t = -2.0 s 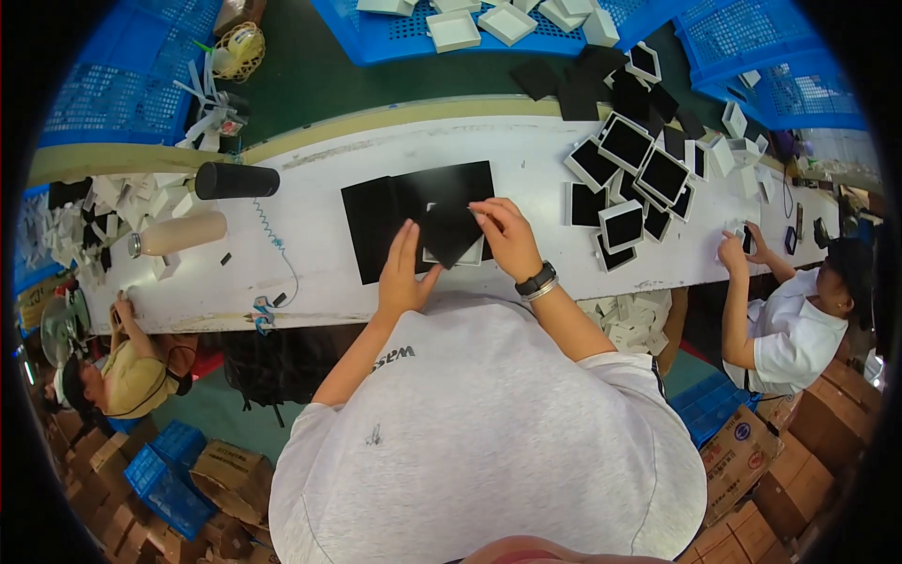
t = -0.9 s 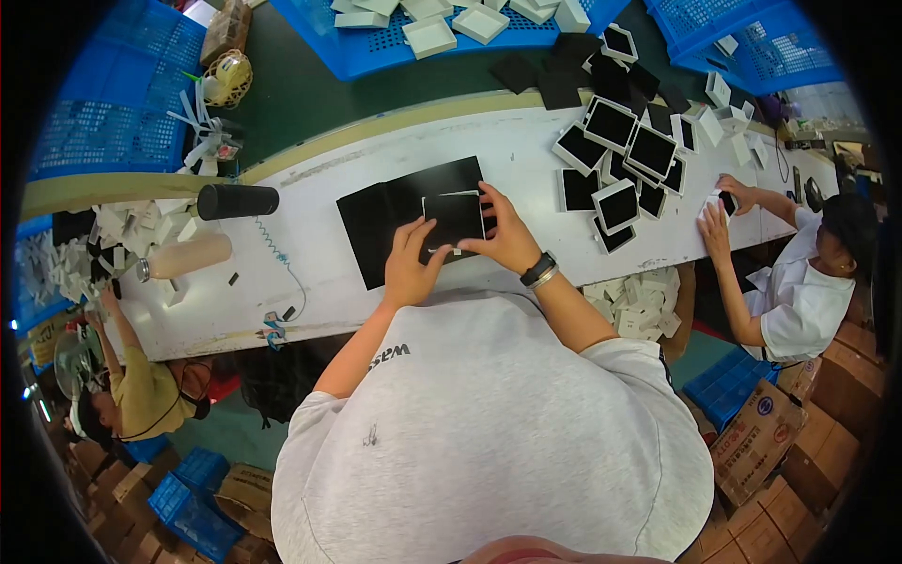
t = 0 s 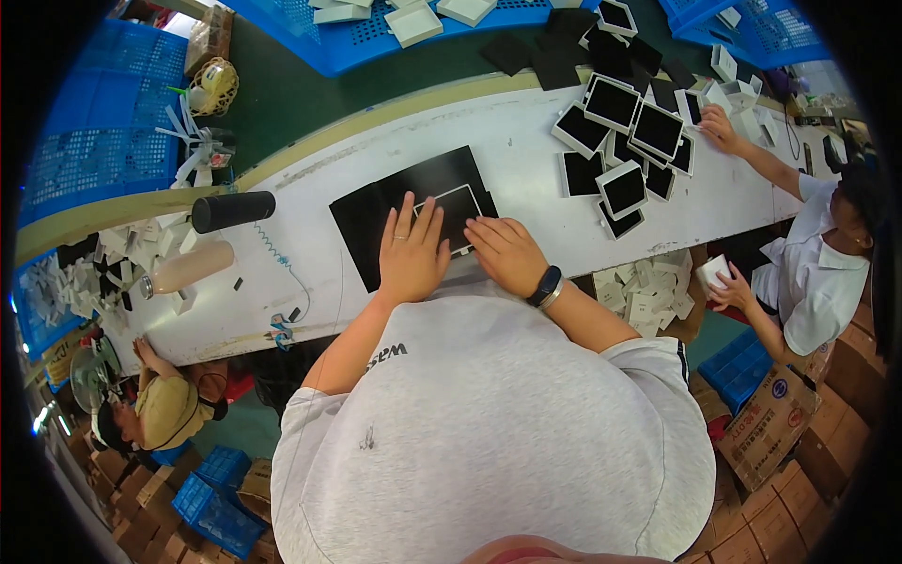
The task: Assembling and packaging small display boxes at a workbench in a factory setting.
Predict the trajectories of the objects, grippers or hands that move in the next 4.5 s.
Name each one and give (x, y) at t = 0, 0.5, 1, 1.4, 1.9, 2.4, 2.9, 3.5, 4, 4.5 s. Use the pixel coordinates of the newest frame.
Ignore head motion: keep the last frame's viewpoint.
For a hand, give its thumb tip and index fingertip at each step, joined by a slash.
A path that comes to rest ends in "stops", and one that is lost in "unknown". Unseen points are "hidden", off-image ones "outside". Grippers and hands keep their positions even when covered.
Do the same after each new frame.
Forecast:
white box tray: (450, 221) (448, 222) (561, 177) (557, 91) stops
black foam pad: (452, 219) (447, 222) (561, 178) (557, 91) stops
white box tray: (413, 23) (413, 23) (413, 23) (413, 23) (413, 23) (402, 62) (451, 237) (458, 245) (463, 239) (657, 127)
black foam pad: hidden hidden hidden (554, 64) (501, 82) (446, 105) (514, 245) (468, 255) (465, 241) (657, 127)
stack of black foam sheets: (395, 203) (395, 203) (428, 216) (422, 206) (417, 218) (403, 220) (403, 220) (403, 220) (403, 220) (419, 226)
left hand: (443, 242)/(439, 209) (451, 244)/(449, 206) (380, 228)/(350, 191) (421, 225)/(396, 188) (448, 234)/(425, 198) (410, 227)/(373, 195) (437, 236)/(428, 210) (443, 250)/(441, 232) (457, 235)/(444, 214) (383, 222)/(335, 199)
right hand: (480, 255)/(470, 229) (477, 252)/(461, 204) (570, 211)/(571, 186) (485, 222)/(490, 185) (499, 75)/(505, 56) (434, 86)/(434, 77) (511, 238)/(511, 197) (484, 236)/(477, 206) (486, 250)/(483, 221) (603, 144)/(583, 137)

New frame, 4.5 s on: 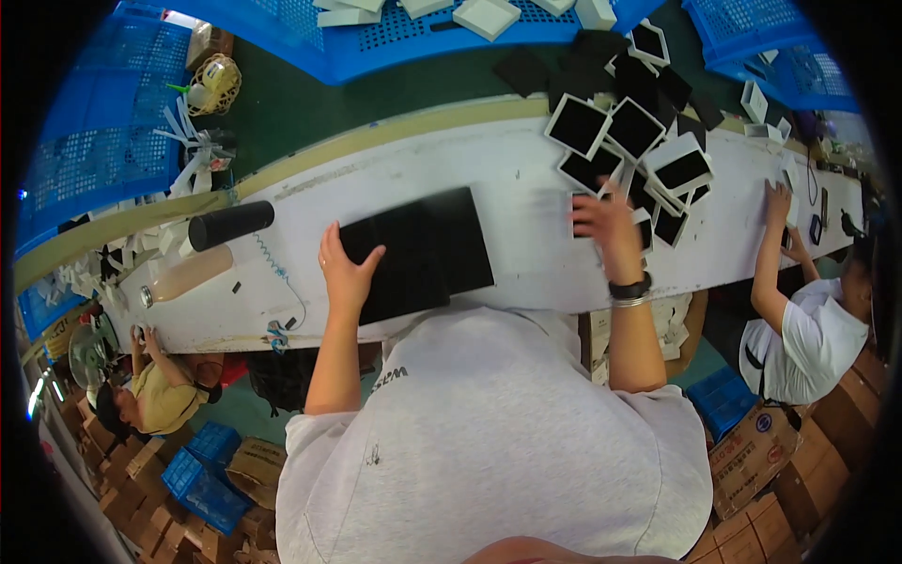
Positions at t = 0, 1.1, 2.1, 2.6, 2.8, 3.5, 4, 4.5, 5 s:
white box tray: (486, 16) (419, 248) (431, 246) (416, 244) (418, 240) (714, 218) (747, 183) (747, 183) hidden
black foam pad: hidden hidden (425, 266) (406, 254) (411, 246) (716, 218) (747, 187) (747, 187) hidden
white box tray: hidden hidden hidden hidden hidden hidden hidden (446, 83) (439, 227)
stack of black foam sheets: (417, 255) (405, 281) (414, 272) (414, 272) (414, 272) (414, 272) (411, 251) (412, 258) (410, 259)
left hand: (380, 250)/(332, 222) (349, 260)/(335, 238) (390, 269)/(349, 217) (433, 254)/(409, 197) (426, 243)/(412, 197) (362, 258)/(327, 230) (358, 286)/(333, 269) (337, 281)/(323, 266) (419, 289)/(377, 240)
right hand: (615, 196)/(596, 180) (459, 284)/(450, 263) (452, 222)/(468, 198) (450, 244)/(455, 218) (451, 273)/(441, 248) (687, 231)/(699, 221) (512, 27)/(524, 12) (456, 116)/(450, 106) (443, 284)/(437, 258)

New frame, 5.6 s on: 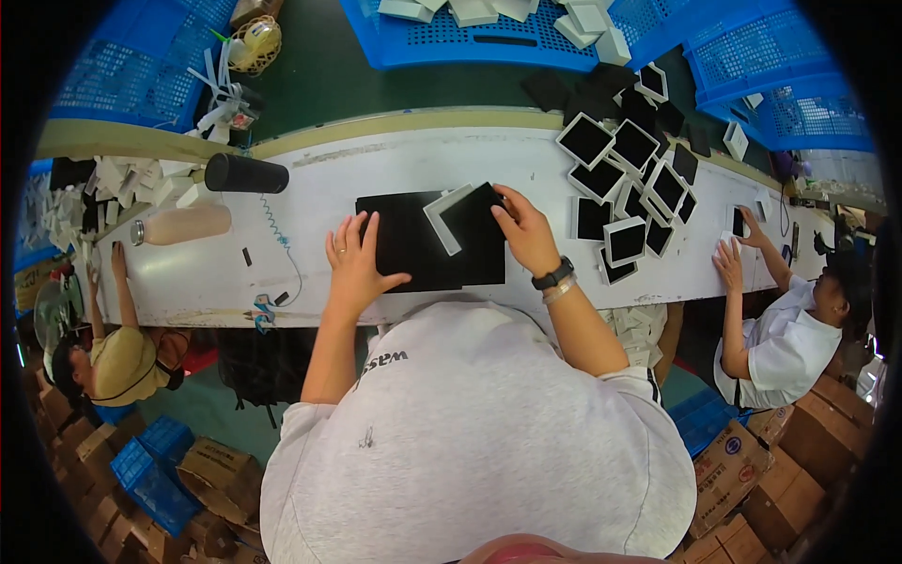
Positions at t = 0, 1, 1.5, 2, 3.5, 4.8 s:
white box tray: (452, 220) (458, 226) (687, 213) (665, 189) stops
black foam pad: (475, 219) (458, 226) (688, 213) (665, 189) stops
white box tray: (613, 47) (613, 47) (613, 47) (604, 39) (455, 225) (685, 237)
black foam pad: hidden hidden hidden (403, 239) (455, 225) (685, 237)
left hand: (406, 275)/(373, 211) (452, 257)/(427, 201) (408, 274)/(396, 208) (413, 272)/(388, 208) (456, 253)/(442, 206) (393, 235)/(363, 197)
right hand: (493, 211)/(495, 192) (459, 269)/(456, 248) (667, 222)/(672, 210) (598, 51)/(610, 56) (465, 249)/(473, 212) (675, 240)/(687, 245)

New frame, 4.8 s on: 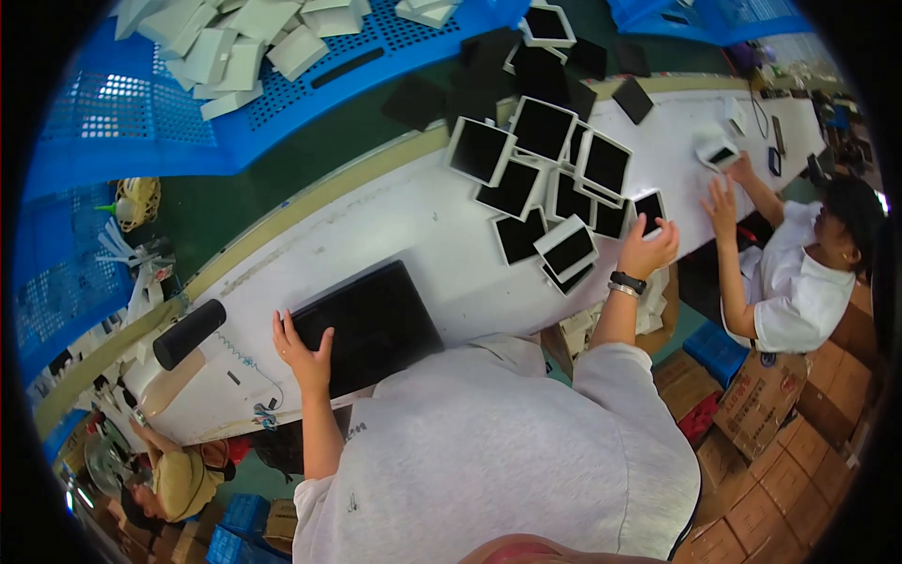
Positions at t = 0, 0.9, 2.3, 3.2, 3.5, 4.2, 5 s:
white box tray: hidden (357, 301) (356, 313) (363, 315) (638, 195) (658, 158) (658, 158)
black foam pad: hidden (300, 344) (355, 314) (363, 316) (644, 195) (658, 158) (658, 158)
white box tray: hidden (408, 15) (408, 15) hidden hidden (429, 1) (395, 25)
black foam pad: hidden hidden hidden hidden hidden (343, 386) (345, 411)
left hand: (327, 329)/(283, 310) (312, 351)/(293, 344) (377, 334)/(342, 299) (374, 339)/(329, 294) (369, 366)/(347, 338) (335, 339)/(312, 316) (322, 366)/(305, 347)
right hand: (638, 213)/(655, 217) (376, 335)/(364, 330) (378, 337)/(358, 302) (399, 335)/(389, 332) (613, 223)/(624, 222) (409, 33)/outside (400, 52)/(391, 3)

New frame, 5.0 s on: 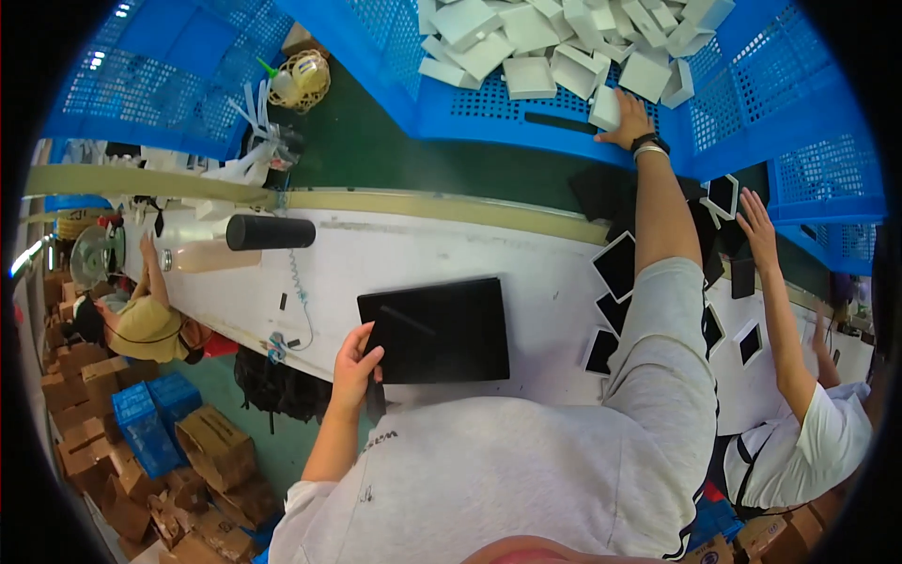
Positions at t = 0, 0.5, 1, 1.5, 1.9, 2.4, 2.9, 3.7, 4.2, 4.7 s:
white box tray: (606, 107) (461, 333) (461, 348) (728, 378) (757, 347) stops
black foam pad: hidden (451, 332) (463, 343) (728, 378) (757, 347) stops
white box tray: hidden hidden hidden hidden hidden (494, 231) (479, 314) (476, 317) (482, 315) (483, 310)
black foam pad: hidden hidden hidden hidden hidden hidden (483, 330) (482, 307) stops
black foam pad: (375, 399) (388, 390) (368, 377) (396, 374) (401, 386) (397, 391) (429, 385) hidden hidden hidden
left hand: (382, 349)/(376, 323) (397, 333)/(394, 309) (362, 314)/(370, 304) (411, 321)/(414, 309) (413, 326)/(411, 316) (401, 329)/(397, 311) (461, 341)/(453, 313) (467, 351)/(460, 290) (472, 354)/(468, 301) (467, 354)/(469, 303)
right hand: (600, 134)/(616, 87) (495, 308)/(475, 300) (478, 354)/(492, 339) (723, 391)/(726, 403) (547, 126)/(577, 90) (534, 233)/(519, 232) (489, 344)/(503, 329) (476, 336)/(505, 301) (488, 353)/(501, 323) (485, 344)/(501, 303)

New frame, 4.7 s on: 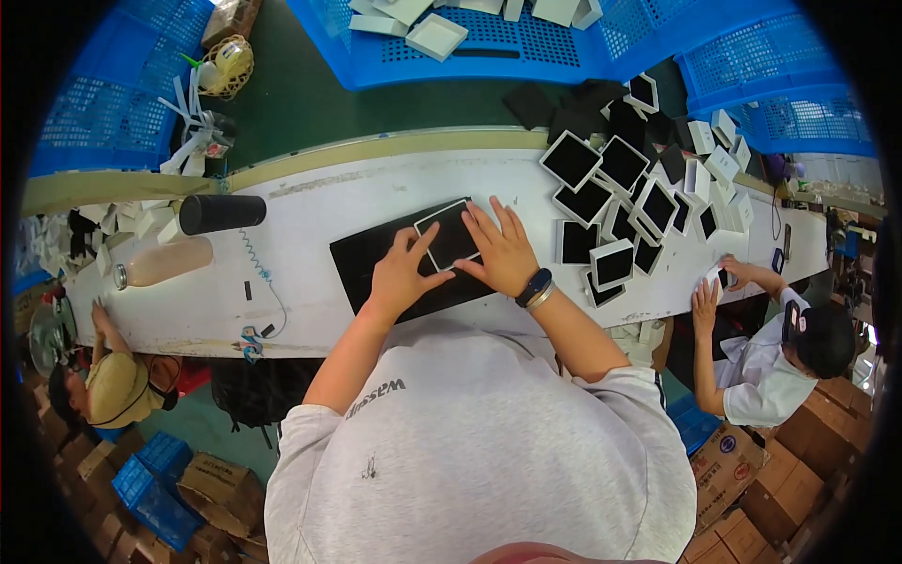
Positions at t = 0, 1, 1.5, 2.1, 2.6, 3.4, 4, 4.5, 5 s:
white box tray: (450, 235) (631, 218) (631, 218) (631, 218) (631, 218) (631, 218) (631, 218) hidden hidden
black foam pad: (450, 235) (629, 220) (629, 220) (629, 220) (629, 220) (629, 220) (629, 220) hidden hidden
white box tray: (435, 37) (435, 37) (431, 154) (440, 264) (451, 256) (452, 254) (564, 225) (684, 174) hidden
black foam pad: hidden (418, 315) (370, 297) (468, 251) (449, 256) (447, 255) (557, 230) hidden hidden
white box tray: hidden hidden hidden hidden hidden hidden outside (430, 32) (385, 154)
blue plastic crate of white trays: (472, 25) (472, 25) (472, 25) (472, 25) (472, 25) (472, 25) (472, 25) (472, 25) outside
left hand: (448, 278)/(437, 227) (401, 288)/(419, 293) (373, 288)/(366, 274) (451, 283)/(412, 229) (453, 287)/(427, 235) (451, 282)/(455, 248) (427, 19)/outside (383, 43)/(383, 28) unknown
right hand: (463, 263)/(468, 217) (482, 95)/(491, 67) (461, 193)/(459, 186) (484, 251)/(484, 225) (462, 261)/(478, 229) (462, 269)/(468, 247) (573, 268)/(578, 260) (655, 217)/(673, 207) outside

